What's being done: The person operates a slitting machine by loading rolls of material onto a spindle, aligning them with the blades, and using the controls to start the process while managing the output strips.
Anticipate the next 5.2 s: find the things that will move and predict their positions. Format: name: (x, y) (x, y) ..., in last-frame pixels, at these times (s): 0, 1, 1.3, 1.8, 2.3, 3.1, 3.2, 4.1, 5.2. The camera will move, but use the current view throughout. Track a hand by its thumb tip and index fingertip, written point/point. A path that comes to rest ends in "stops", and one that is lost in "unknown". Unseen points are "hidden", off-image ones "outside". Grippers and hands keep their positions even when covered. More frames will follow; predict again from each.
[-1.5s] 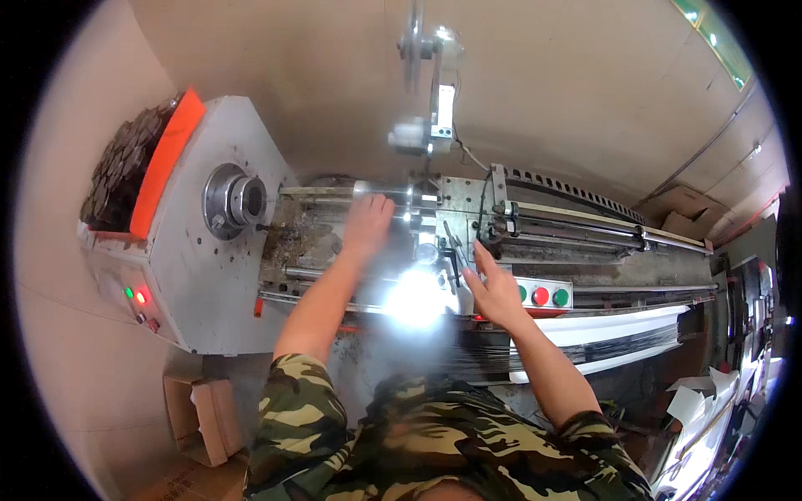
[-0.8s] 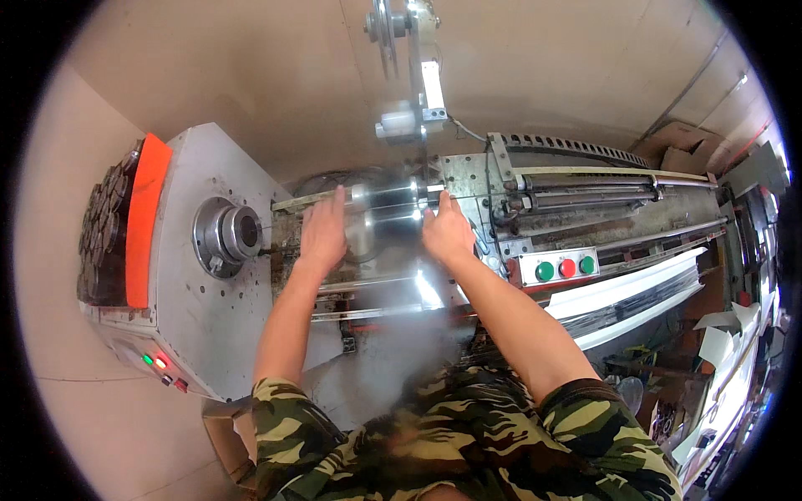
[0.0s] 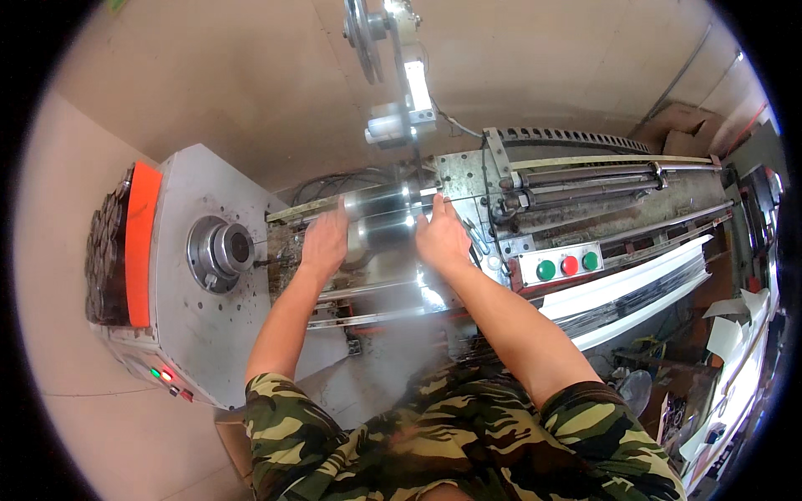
sliding carriage with twin rollers: (386, 214) (390, 215) (391, 215) (390, 216) (388, 214) (389, 216) (392, 215) (404, 212) (427, 206)
left hand: (340, 229)/(340, 198) (344, 231)/(342, 198) (345, 229)/(342, 197) (344, 230)/(343, 199) (342, 227)/(342, 196) (344, 228)/(345, 196) (344, 227)/(347, 196) (357, 224)/(361, 193) (376, 221)/(380, 190)
right hand: (421, 216)/(443, 196) (423, 216)/(444, 192) (455, 248)/(473, 211) (524, 303)/(533, 273) (428, 213)/(449, 189) (425, 213)/(448, 194) (428, 212)/(449, 193) (441, 202)/(456, 198) (460, 205)/(474, 190)

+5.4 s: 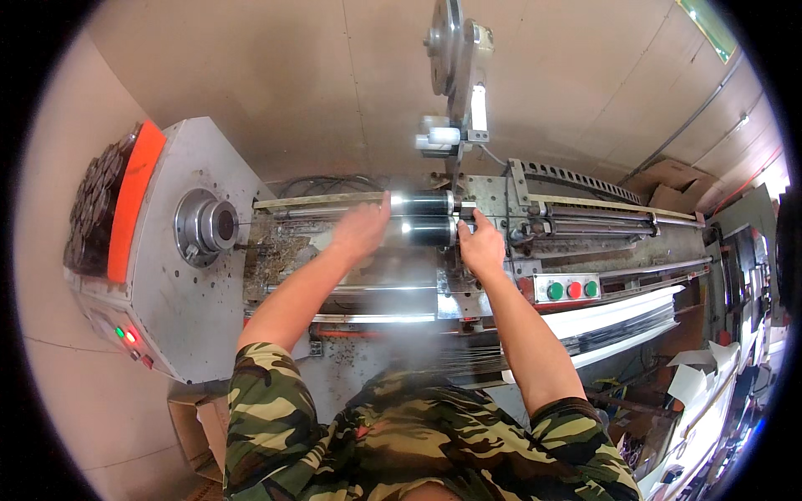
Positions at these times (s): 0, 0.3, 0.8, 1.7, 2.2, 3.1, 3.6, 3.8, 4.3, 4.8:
sliding carriage with twin rollers: (427, 218) (430, 217) (439, 217) (439, 217) (443, 217) stops
left hand: (373, 223)/(383, 194) (378, 223)/(388, 194) (386, 223)/(395, 194) (384, 223)/(395, 195) (386, 225)/(395, 195) (390, 225)/(401, 196) stops
right hand: (460, 222)/(475, 210) (465, 223)/(481, 213) (473, 221)/(489, 210) (477, 223)/(487, 213) (484, 220)/(489, 212) stops

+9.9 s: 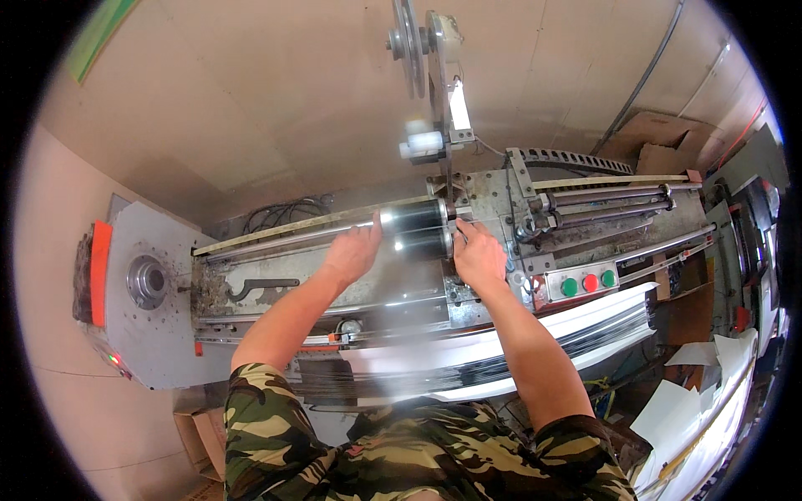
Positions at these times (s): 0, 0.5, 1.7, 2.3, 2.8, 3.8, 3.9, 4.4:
thin dark rod: (409, 230) (409, 230) (409, 230) (409, 230) (409, 230) (386, 230) (376, 233) (332, 257)
left hand: (367, 245)/(372, 213) (365, 247)/(370, 215) (372, 245)/(378, 215) (382, 245)/(388, 214) (392, 240)/(395, 212) (429, 230)/(428, 207) (425, 236)/(426, 221) (233, 275)/(235, 273)
right hand: (458, 236)/(459, 222) (456, 241)/(455, 225) (464, 243)/(459, 223) (470, 235)/(466, 222) (477, 234)/(472, 220) (426, 243)/(418, 221) (413, 234)/(406, 213) (501, 243)/(492, 227)

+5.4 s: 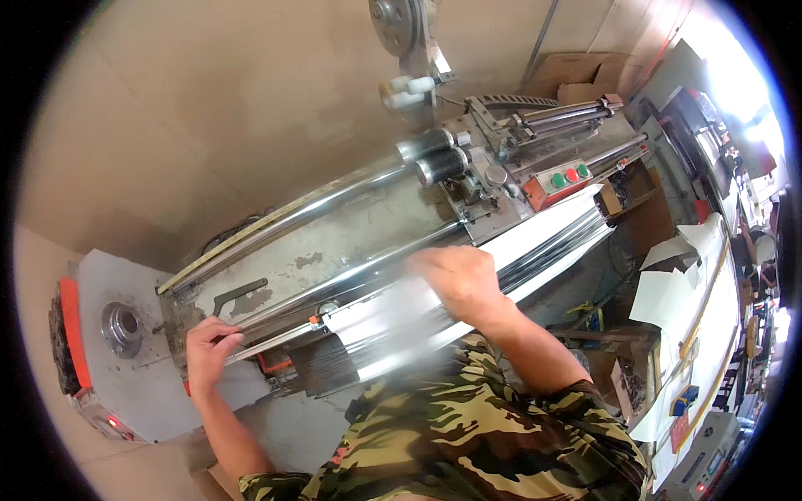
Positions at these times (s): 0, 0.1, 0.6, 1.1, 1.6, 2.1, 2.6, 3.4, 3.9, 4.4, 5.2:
thin dark rod: (370, 288) (374, 289) (451, 264) (520, 266) (522, 272) (511, 280) (490, 290) (590, 220) (721, 246) (721, 246) hidden
thin dark rod: hidden hidden hidden hidden hidden hidden hidden hidden hidden (742, 234) (645, 124)
left hand: (238, 339)/(235, 332) (239, 343)/(236, 335) (289, 339)/(282, 333) (383, 342)/(375, 337) (399, 348)/(391, 345) (393, 352)/(383, 352) (409, 344)/(400, 343) (558, 241)/(556, 237) (600, 215)/(599, 208) (629, 188)/(618, 183) (634, 142)/(631, 119)
right hand: (435, 270)/(421, 261) (463, 256)/(452, 248) (568, 221)/(569, 214) (606, 217)/(608, 211) (605, 226)/(607, 221) (601, 226)/(604, 220) (562, 255)/(561, 248) (628, 208)/(618, 207) (724, 239)/(732, 243) (733, 220)/(734, 223) (676, 110)/(663, 106)

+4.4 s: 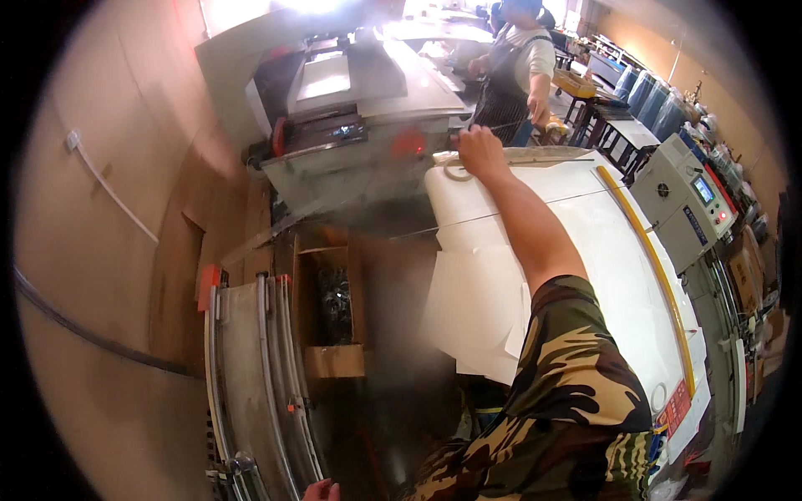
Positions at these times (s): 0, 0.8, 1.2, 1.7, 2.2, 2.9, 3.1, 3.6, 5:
thin dark rod: (494, 128) outside hidden outside outside outside outside outside hidden
right hand: (457, 141)/(463, 136) outside unknown

